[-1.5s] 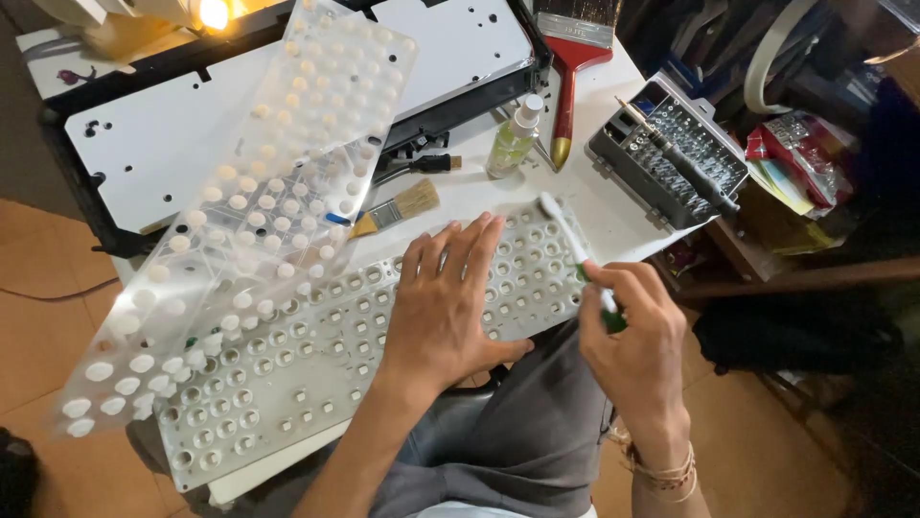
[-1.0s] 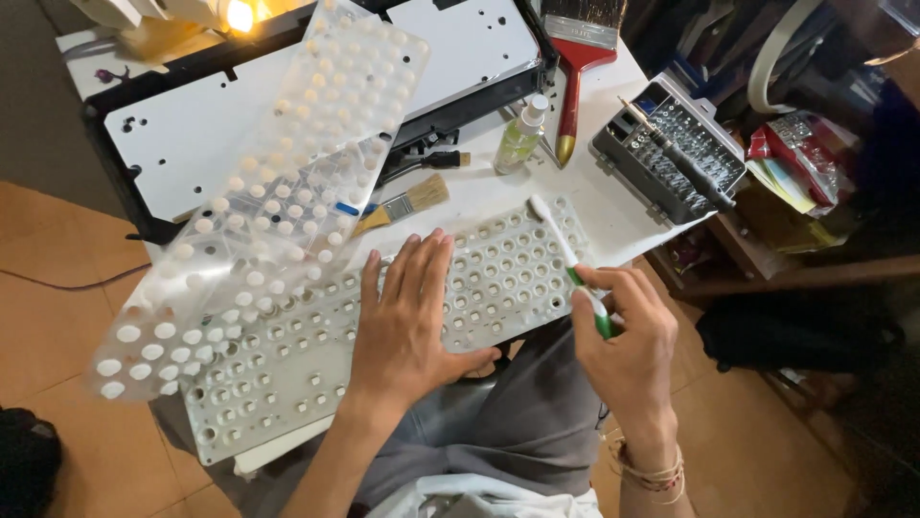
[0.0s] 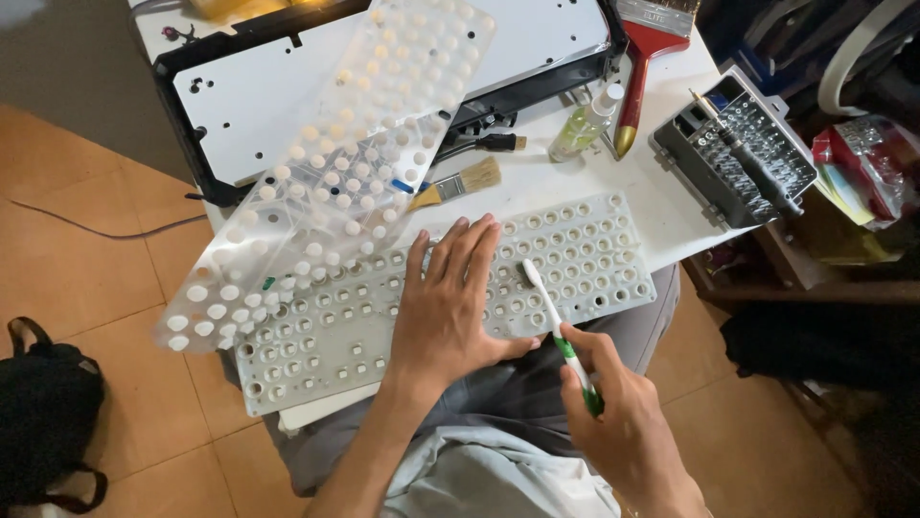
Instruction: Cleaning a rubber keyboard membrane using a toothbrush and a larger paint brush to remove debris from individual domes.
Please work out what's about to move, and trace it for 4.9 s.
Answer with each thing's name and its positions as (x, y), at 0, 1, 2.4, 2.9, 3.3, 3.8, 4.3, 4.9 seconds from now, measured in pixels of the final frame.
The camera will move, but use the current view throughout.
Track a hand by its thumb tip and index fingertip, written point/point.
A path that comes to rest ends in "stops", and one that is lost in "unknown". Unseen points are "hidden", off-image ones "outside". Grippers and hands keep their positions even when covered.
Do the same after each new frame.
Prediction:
white and green toothbrush: (562, 337) (550, 333) (592, 352) (606, 377) (557, 340) (564, 347) (538, 349) (481, 329)
white perforated keyboard plate: (443, 302) (443, 302) (441, 295) (434, 290) (435, 280) stops
left hand: (543, 345)/(496, 230) (536, 346)/(494, 229) (536, 351)/(499, 221) (533, 336)/(497, 207) (540, 302)/(497, 223) (540, 296)/(491, 216) (542, 303)/(489, 231) (518, 322)/(489, 229)
right hand: (569, 375)/(561, 332) (553, 374)/(555, 330) (600, 382)/(598, 345) (626, 393)/(608, 373) (572, 358)/(551, 333) (582, 367)/(560, 339) (555, 369)/(531, 345) (484, 341)/(463, 321)

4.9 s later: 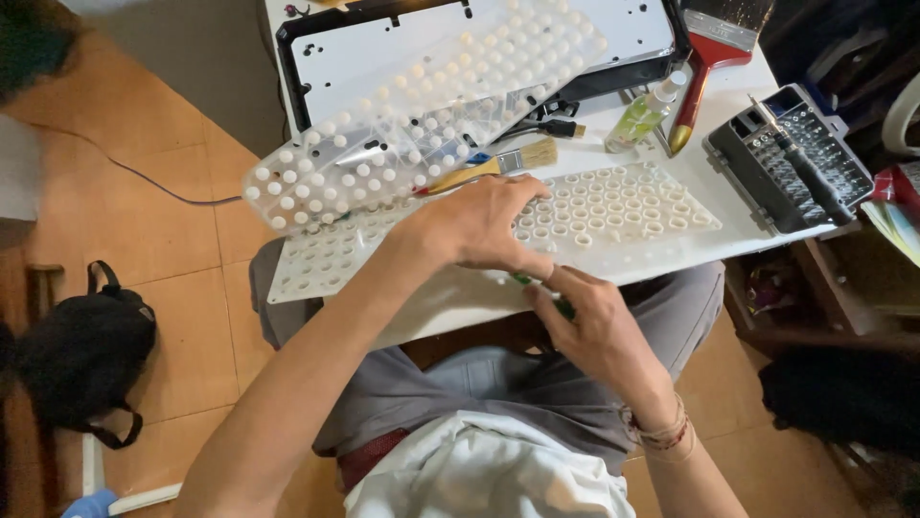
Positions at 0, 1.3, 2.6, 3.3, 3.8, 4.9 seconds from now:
white and green toothbrush: (526, 282) (453, 281) (554, 284) (647, 306) (702, 287) (660, 316)
white perforated keyboard plate: (489, 230) (500, 222) (499, 219) (485, 244) (487, 250) (471, 276)
translucent rubber dome membrane sheet: (424, 121) (417, 118) (415, 117) (416, 129) (426, 142) (423, 136)
left hand: (562, 276)/(542, 199) (509, 266)/(500, 216) (494, 274)/(487, 224) (478, 305)/(520, 220) (565, 298)/(558, 205) (622, 273)/(600, 201)
right hand: (528, 293)/(511, 273) (478, 292)/(497, 316) (581, 297)/(563, 281) (680, 326)/(667, 308) (724, 305)/(714, 277) (669, 339)/(664, 332)

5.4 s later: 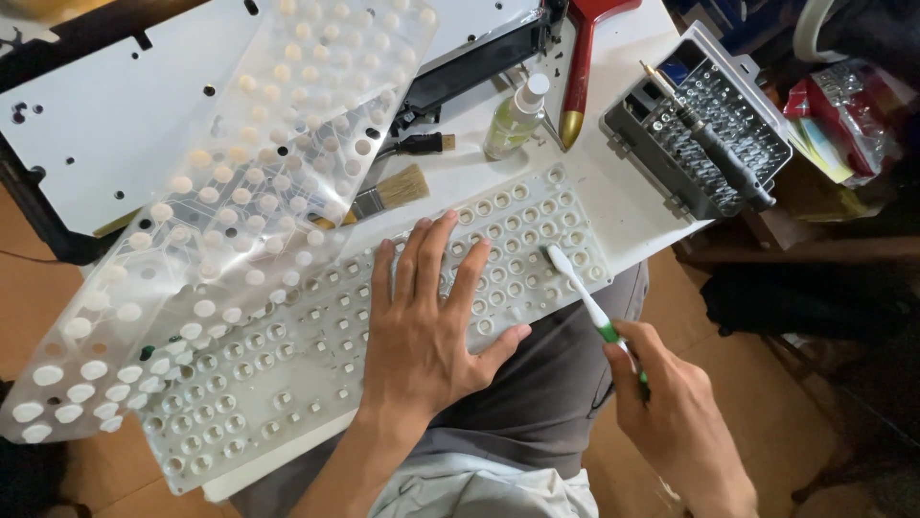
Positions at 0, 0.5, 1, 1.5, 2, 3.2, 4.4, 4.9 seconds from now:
white and green toothbrush: (601, 324) (643, 335) (639, 324) (619, 287) (581, 262) (567, 263) (537, 268) (558, 270)
left hand: (525, 323)/(481, 245) (526, 325)/(483, 244) (524, 328)/(485, 248) (523, 336)/(484, 250) (521, 341)/(481, 259) (522, 340)/(480, 253) (515, 348)/(480, 265) (506, 367)/(470, 259)
right hand: (610, 356)/(610, 341) (651, 366)/(654, 364) (650, 356)/(662, 367) (627, 319)/(638, 327) (591, 292)/(591, 278) (581, 294)/(576, 277) (551, 300)/(546, 284) (568, 302)/(566, 284)

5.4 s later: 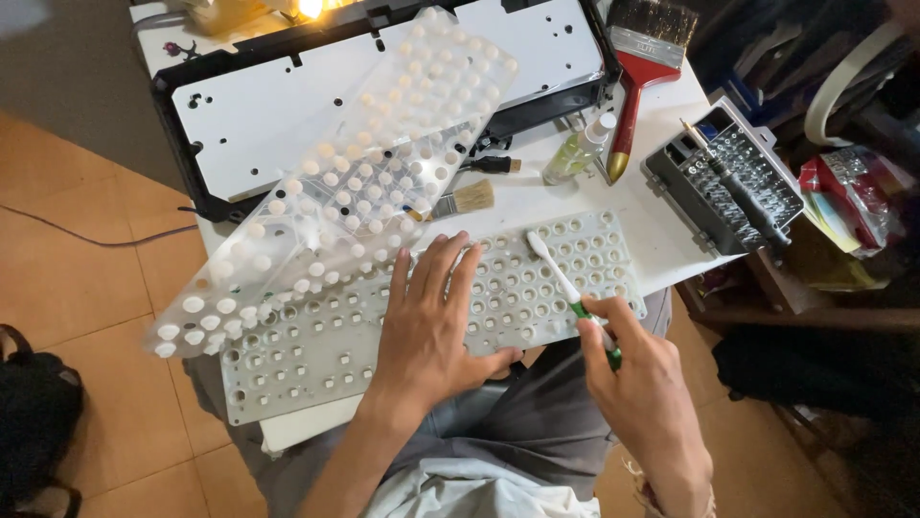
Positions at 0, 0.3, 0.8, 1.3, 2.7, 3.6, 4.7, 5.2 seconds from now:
white and green toothbrush: (574, 298) (554, 288) (551, 334) (539, 349) (539, 381) (539, 373) (662, 348) (622, 343)
left hand: (514, 352)/(479, 247) (521, 348)/(478, 250) (520, 348)/(478, 252) (517, 350)/(477, 253) (511, 370)/(478, 255) (514, 368)/(476, 256) (571, 348)/(549, 234) (556, 345)/(555, 237)
right hand: (584, 327)/(582, 316) (562, 315)/(560, 305) (557, 362)/(556, 350) (537, 387)/(541, 372) (547, 413)/(546, 395) (572, 395)/(547, 365) (678, 371)/(672, 359) (630, 372)/(632, 363)

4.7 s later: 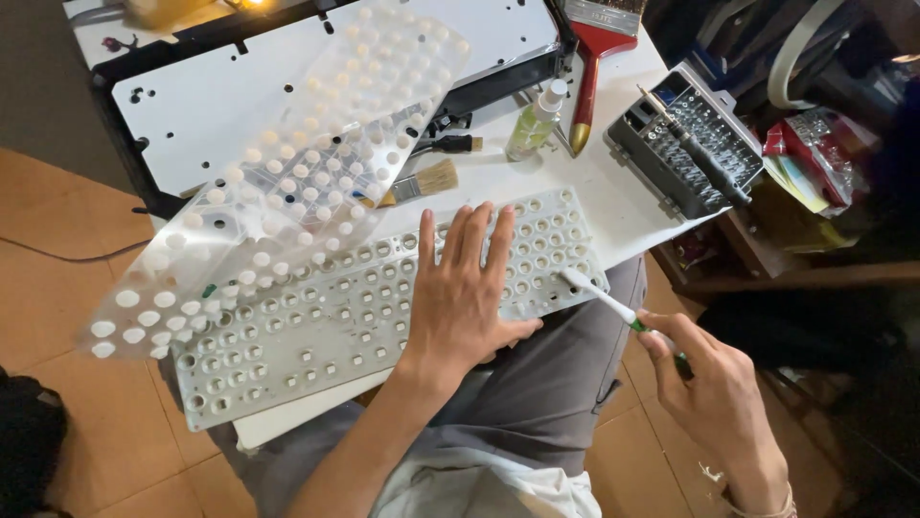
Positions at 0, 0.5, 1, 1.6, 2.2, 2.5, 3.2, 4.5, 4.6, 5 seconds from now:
white and green toothbrush: (630, 318) (590, 316) (608, 315) (628, 317) (660, 349) (652, 341) (601, 311) (618, 266) (607, 239) (595, 262)
left hand: (540, 326)/(507, 209) (526, 324)/(514, 212) (522, 324)/(517, 212) (525, 325)/(513, 213) (550, 334)/(516, 213) (520, 328)/(476, 225) (514, 329)/(470, 220) (512, 333)/(472, 221) (514, 332)/(471, 220) (513, 334)/(461, 210)
right hand: (646, 339)/(641, 328) (600, 345)/(601, 335) (615, 343)/(618, 329) (631, 345)/(633, 330) (664, 375)/(678, 353) (663, 365)/(667, 343) (607, 337)/(607, 321) (622, 293)/(625, 281) (615, 262)/(614, 254) (603, 292)/(604, 277)

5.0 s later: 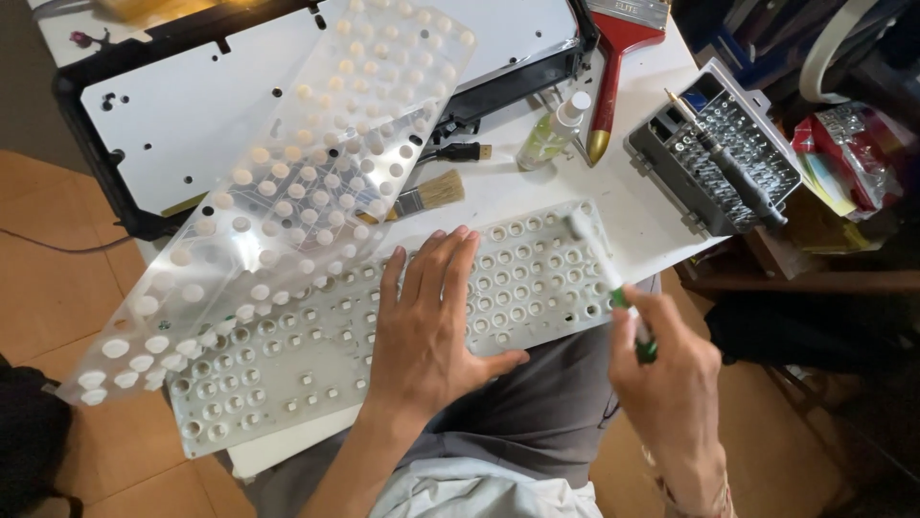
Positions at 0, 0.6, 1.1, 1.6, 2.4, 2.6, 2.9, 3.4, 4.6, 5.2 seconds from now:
white and green toothbrush: (612, 285) (556, 279) (545, 269) (536, 277) (564, 286) (558, 272) (581, 331) (574, 339) (525, 345) (545, 396)
left hand: (524, 361)/(471, 236) (534, 362)/(434, 230) (534, 357)/(432, 226) (537, 355)/(441, 227) (530, 356)/(442, 226) (528, 363)/(443, 228) (526, 359)/(445, 225) (526, 361)/(443, 227) (519, 360)/(449, 235) (481, 378)/(421, 252)
right hand: (620, 318)/(622, 301) (561, 308)/(557, 300) (552, 297)/(552, 290) (542, 309)/(544, 294) (573, 319)/(573, 303) (564, 305)/(565, 294) (589, 366)/(585, 346) (587, 374)/(582, 357) (535, 376)/(534, 363) (559, 430)/(558, 410)

